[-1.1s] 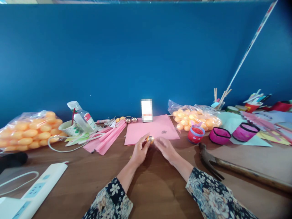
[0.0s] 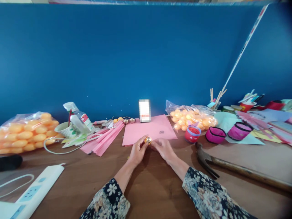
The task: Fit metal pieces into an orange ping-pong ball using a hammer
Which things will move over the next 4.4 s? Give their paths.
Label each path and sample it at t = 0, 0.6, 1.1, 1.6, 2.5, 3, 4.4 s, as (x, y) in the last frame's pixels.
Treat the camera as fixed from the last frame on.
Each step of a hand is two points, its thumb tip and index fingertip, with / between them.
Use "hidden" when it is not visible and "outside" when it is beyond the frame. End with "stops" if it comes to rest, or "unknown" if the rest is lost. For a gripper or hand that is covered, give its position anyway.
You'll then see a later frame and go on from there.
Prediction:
right hand: (152, 141)/(152, 145) (152, 141)/(153, 141) (151, 144)/(150, 140) stops

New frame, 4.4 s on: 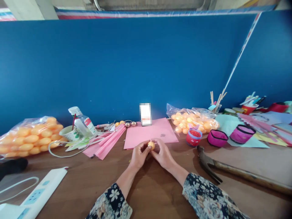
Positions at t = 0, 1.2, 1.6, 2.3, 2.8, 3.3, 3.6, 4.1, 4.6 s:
left hand: (151, 146)/(152, 141) (151, 146)/(152, 142) (146, 143)/(151, 140) (151, 146)/(154, 143) stops

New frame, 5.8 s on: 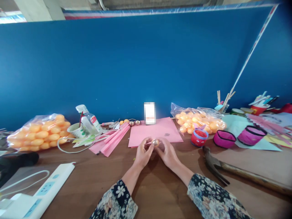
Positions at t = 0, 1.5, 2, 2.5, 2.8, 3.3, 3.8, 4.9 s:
orange ping-pong ball with metal cap: (156, 143) (152, 143) (151, 143) (151, 143) (151, 142) (146, 139) (148, 142) (150, 142)
claw hammer with wooden handle: (240, 173) (240, 173) (240, 173) (239, 177) (210, 180) (175, 164) (177, 164) (179, 164)
left hand: (154, 144)/(153, 137) (154, 144)/(152, 137) (154, 144)/(152, 137) (155, 146)/(152, 136) (154, 146)/(152, 137) (150, 141)/(146, 134) (153, 143)/(149, 137) (153, 144)/(149, 138)

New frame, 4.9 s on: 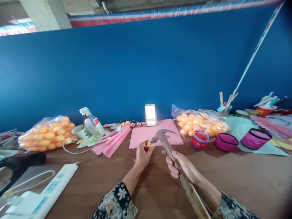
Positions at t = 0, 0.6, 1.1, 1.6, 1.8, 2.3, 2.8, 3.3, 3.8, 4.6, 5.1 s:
orange ping-pong ball with metal cap: (150, 144) (148, 143) (147, 148) (148, 147) (147, 146) (147, 147) (146, 147) (153, 148) stops
claw hammer with wooden handle: (178, 167) (172, 154) (172, 153) (173, 153) (172, 153) (173, 158) (173, 157) (178, 164) (175, 163) (173, 163) (173, 163)
left hand: (153, 146)/(150, 140) (150, 145)/(147, 140) (147, 148)/(146, 145) (149, 148)/(147, 143) (149, 146)/(146, 141) (150, 148)/(147, 141) (149, 148)/(146, 141) (155, 152)/(151, 143) (156, 153)/(154, 145) stops

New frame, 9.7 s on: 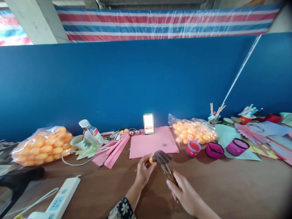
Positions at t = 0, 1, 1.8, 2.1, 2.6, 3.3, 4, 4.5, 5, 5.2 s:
orange ping-pong ball with metal cap: (152, 160) (152, 159) (151, 159) (152, 160) (151, 158) (151, 158) (152, 158) (152, 158) (145, 155) (148, 155)
claw hammer with wooden handle: (170, 175) (173, 174) (170, 174) (169, 175) (194, 179) (238, 194) (241, 193) stops
left hand: (156, 163)/(153, 155) (154, 162)/(151, 154) (154, 162)/(152, 154) (155, 163)/(154, 154) (153, 161)/(151, 153) (153, 161)/(150, 153) (155, 162)/(151, 154) (154, 161)/(151, 154) (148, 156)/(143, 151) (150, 158)/(146, 151)
right hand: (169, 180)/(168, 182) (171, 178)/(172, 183) (169, 180)/(168, 181) (168, 181)/(167, 182) (194, 184)/(193, 181) (221, 190)/(217, 181) (222, 185)/(217, 178) (196, 180)/(190, 168) (159, 149)/(157, 148) (160, 152)/(157, 155)

